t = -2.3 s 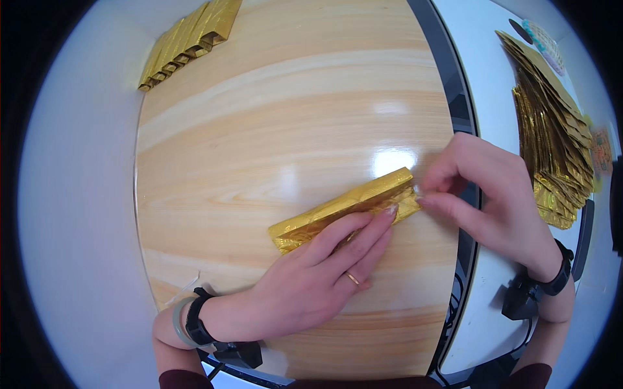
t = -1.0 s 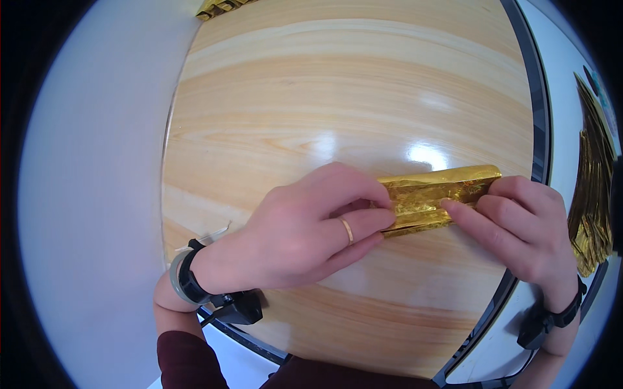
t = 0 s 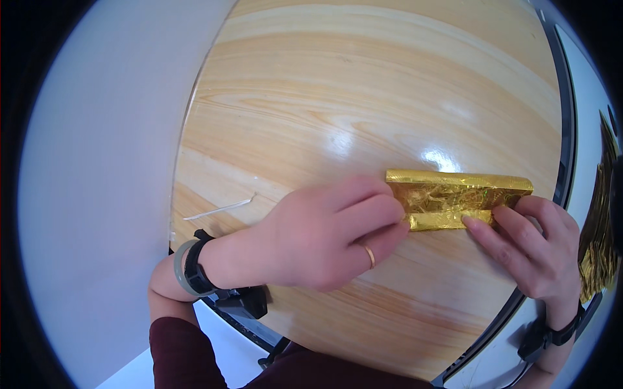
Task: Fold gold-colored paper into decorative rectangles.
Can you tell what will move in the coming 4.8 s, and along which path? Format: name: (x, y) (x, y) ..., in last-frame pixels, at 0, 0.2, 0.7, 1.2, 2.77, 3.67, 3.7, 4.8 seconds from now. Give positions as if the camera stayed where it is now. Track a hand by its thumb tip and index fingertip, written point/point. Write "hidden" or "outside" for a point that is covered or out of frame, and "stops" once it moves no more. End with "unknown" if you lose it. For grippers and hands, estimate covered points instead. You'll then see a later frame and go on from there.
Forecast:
gold foil paper sheet: (458, 199) (456, 201) (461, 202) (469, 206) (464, 199) (462, 204) (462, 205) (454, 195)
left hand: (379, 237)/(401, 229) (381, 239)/(391, 229) (382, 236)/(397, 231) (452, 247)/(440, 238) (445, 292)/(452, 263) (446, 300)/(492, 250) (446, 300)/(492, 252) (413, 280)/(458, 196)
right hand: (501, 241)/(476, 216) (500, 243)/(476, 216) (502, 235)/(480, 222) (518, 249)/(510, 226) (450, 296)/(439, 213) (471, 290)/(487, 187) (473, 288)/(488, 186) (437, 286)/(474, 172)

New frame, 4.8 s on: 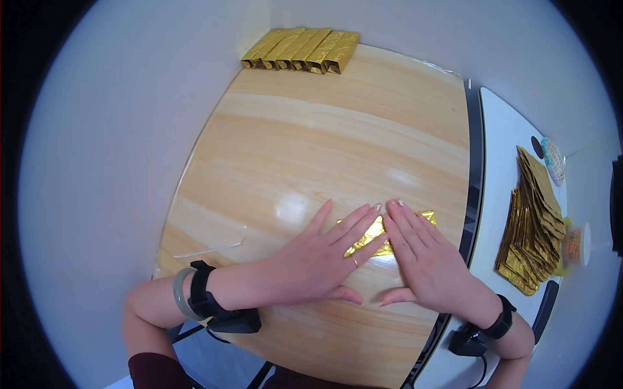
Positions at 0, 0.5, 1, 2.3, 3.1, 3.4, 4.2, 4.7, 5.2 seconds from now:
gold foil paper sheet: (380, 234) (382, 236) (377, 234) (385, 218) (376, 211) (400, 217) (389, 215) (399, 228) (394, 250)
left hand: (359, 301)/(383, 234) (331, 301)/(369, 255) (331, 294)/(366, 256) (387, 185)/(387, 144) (353, 179)/(375, 137) (401, 181)/(412, 140) (367, 215)/(380, 163) (368, 213)/(378, 201) (368, 224)/(377, 217)
right hand: (379, 302)/(392, 217) (402, 296)/(419, 209) (388, 301)/(396, 212) (364, 280)/(399, 198) (398, 272)/(424, 196) (398, 274)/(423, 199) (413, 251)/(426, 198) (438, 243)/(445, 219) (436, 270)/(443, 259)

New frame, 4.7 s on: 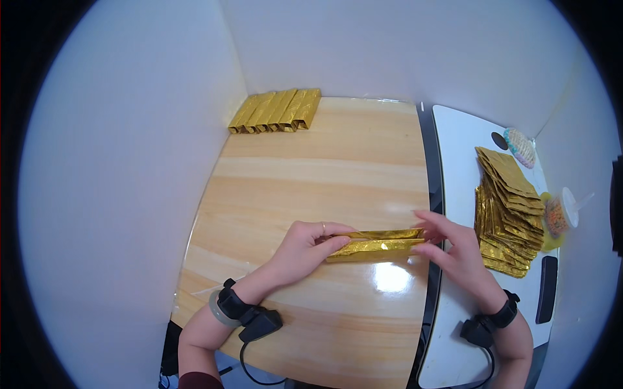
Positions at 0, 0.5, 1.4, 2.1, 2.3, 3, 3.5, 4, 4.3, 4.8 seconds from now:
gold foil paper sheet: (375, 246) (374, 266) (376, 293) (372, 288) (368, 276) (375, 273) (374, 284) (375, 302) (374, 295) (373, 292)
left hand: (346, 239)/(354, 228) (347, 247)/(356, 242) (335, 322)/(356, 317) (336, 313)/(352, 310) (335, 311)/(350, 308) (334, 307)/(342, 299) (344, 316)/(349, 304) (339, 333)/(341, 328) (336, 330)/(341, 323) (337, 318)/(339, 308)
right hand: (411, 252)/(415, 230) (417, 276)/(418, 264) (422, 307)/(407, 300) (419, 307)/(409, 298) (417, 301)/(406, 294) (408, 288)/(410, 277) (410, 299)/(416, 291) (415, 316)/(410, 310) (417, 315)/(411, 305) (412, 308)/(411, 293)

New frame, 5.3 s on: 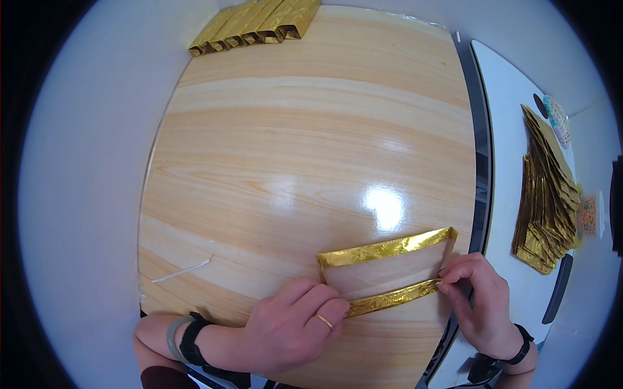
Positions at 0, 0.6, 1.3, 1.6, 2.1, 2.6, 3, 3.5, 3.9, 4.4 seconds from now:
gold foil paper sheet: (386, 272) (386, 271) (386, 277) (389, 274) (391, 271) (391, 272) (399, 274) (390, 273) stops
left hand: (333, 312)/(341, 307) (326, 316)/(342, 305) (315, 322)/(341, 306) (322, 318)/(336, 302) (330, 324)/(346, 304) (355, 366)/(376, 310) (355, 378)/(382, 316) (345, 377)/(375, 317) stops
right hand: (442, 287)/(449, 278) (441, 279)/(448, 274) (441, 277)/(448, 269) (445, 275)/(448, 267) (395, 349)/(392, 301) (404, 350)/(402, 296) (425, 341)/(434, 284) (438, 331)/(446, 279) (428, 328)/(432, 278) (427, 338)/(430, 280)

